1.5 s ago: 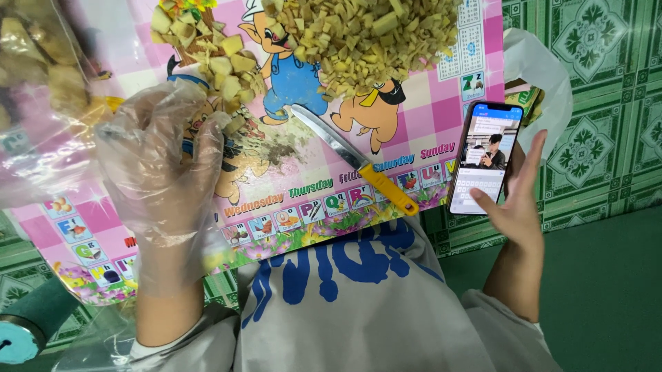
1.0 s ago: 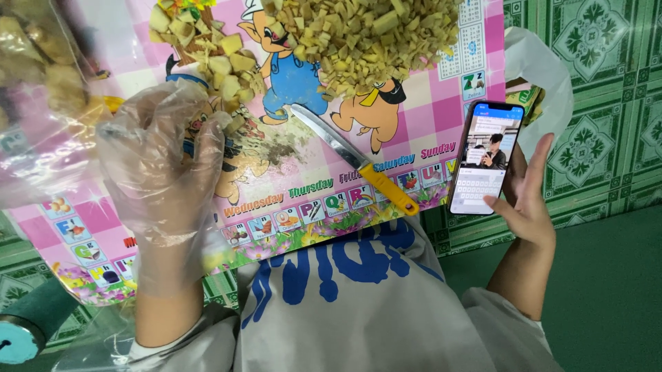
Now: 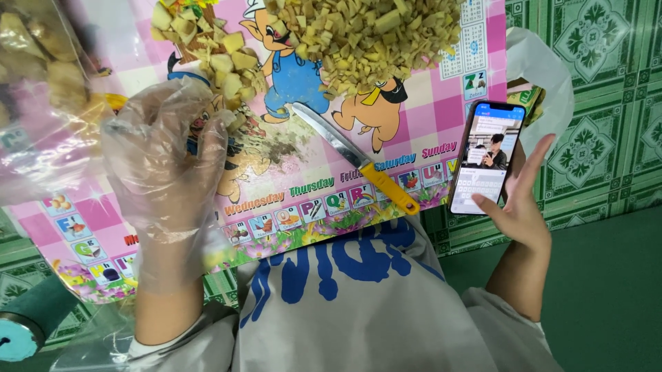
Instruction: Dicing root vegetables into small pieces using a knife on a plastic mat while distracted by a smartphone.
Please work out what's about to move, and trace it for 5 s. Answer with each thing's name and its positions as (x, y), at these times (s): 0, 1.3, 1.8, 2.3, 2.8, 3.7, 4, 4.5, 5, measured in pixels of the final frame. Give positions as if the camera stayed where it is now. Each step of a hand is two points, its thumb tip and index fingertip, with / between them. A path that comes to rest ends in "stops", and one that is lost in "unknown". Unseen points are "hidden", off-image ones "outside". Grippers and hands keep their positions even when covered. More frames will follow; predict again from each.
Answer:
right hand: (476, 195)/(548, 136) (484, 198)/(537, 133) (476, 202)/(540, 134) (493, 208)/(547, 135) (474, 178)/(554, 133) (502, 181)/(558, 128) (503, 178)/(562, 129) (511, 177)/(578, 129) (490, 198)/(547, 132)

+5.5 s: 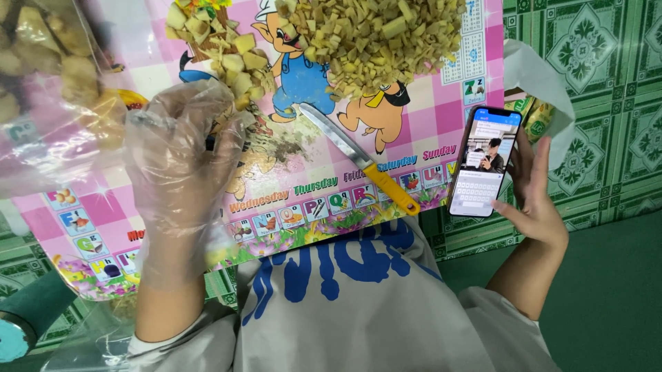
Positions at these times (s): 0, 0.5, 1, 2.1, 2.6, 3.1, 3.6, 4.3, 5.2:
left hand: (234, 119)/(220, 96) (235, 121)/(224, 95) (238, 121)/(223, 99) (246, 136)/(242, 110) (213, 110)/(197, 92) (218, 125)/(189, 90) (220, 125)/(192, 91) (226, 121)/(201, 90) (228, 126)/(206, 89)
right hand: (492, 203)/(542, 138) (505, 182)/(564, 131) (490, 198)/(543, 134) (483, 193)/(543, 135) (491, 199)/(546, 135) (482, 204)/(544, 138) (484, 197)/(543, 135) (501, 185)/(546, 133) (492, 194)/(545, 136)

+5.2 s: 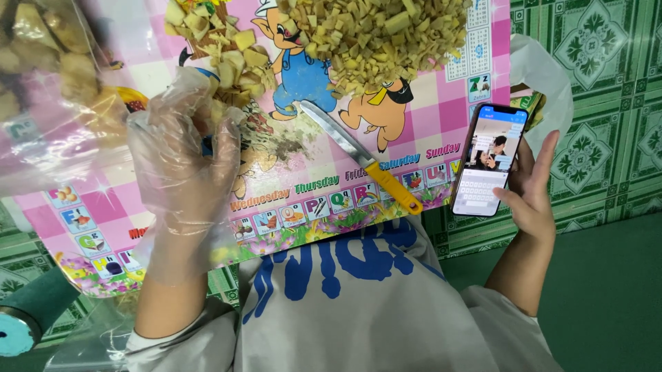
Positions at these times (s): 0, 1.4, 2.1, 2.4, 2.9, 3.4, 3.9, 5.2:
left hand: (224, 121)/(201, 83) (227, 121)/(205, 85) (227, 122)/(205, 86) (226, 123)/(204, 89) (227, 124)/(204, 89) (229, 123)/(207, 92) (230, 122)/(210, 92) (233, 128)/(215, 88)
right hand: (495, 192)/(550, 133) (479, 188)/(552, 133) (534, 165)/(557, 123) (528, 165)/(499, 123) (538, 162)/(526, 109) (506, 170)/(525, 125) (485, 209)/(544, 137) (485, 172)/(561, 135)

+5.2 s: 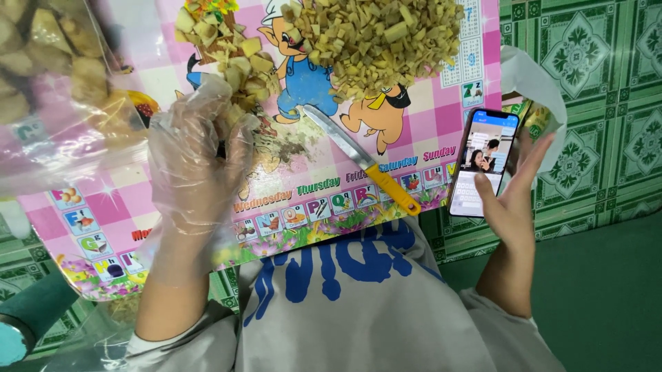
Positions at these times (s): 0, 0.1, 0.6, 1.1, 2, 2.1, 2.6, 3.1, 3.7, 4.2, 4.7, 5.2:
left hand: (237, 127)/(221, 89) (237, 126)/(222, 89) (236, 125)/(222, 93) (241, 124)/(227, 92) (266, 148)/(264, 131) (266, 149)/(262, 132) (265, 148)/(265, 128) (266, 147)/(267, 127) (267, 149)/(265, 128) (269, 150)/(269, 127) stops
right hand: (477, 171)/(546, 134) (470, 163)/(544, 128) (481, 179)/(526, 129) (475, 188)/(532, 131) (488, 196)/(532, 129) (488, 196)/(532, 130) (483, 206)/(529, 138) (483, 197)/(533, 135) (477, 193)/(539, 133) (470, 201)/(531, 136) (485, 190)/(542, 134) (473, 189)/(541, 136)

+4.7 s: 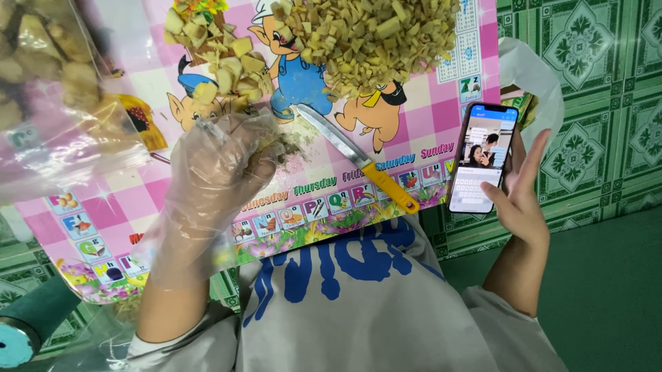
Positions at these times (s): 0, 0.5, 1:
right hand: (486, 188)/(544, 131) (473, 187)/(543, 133) (499, 178)/(556, 131)

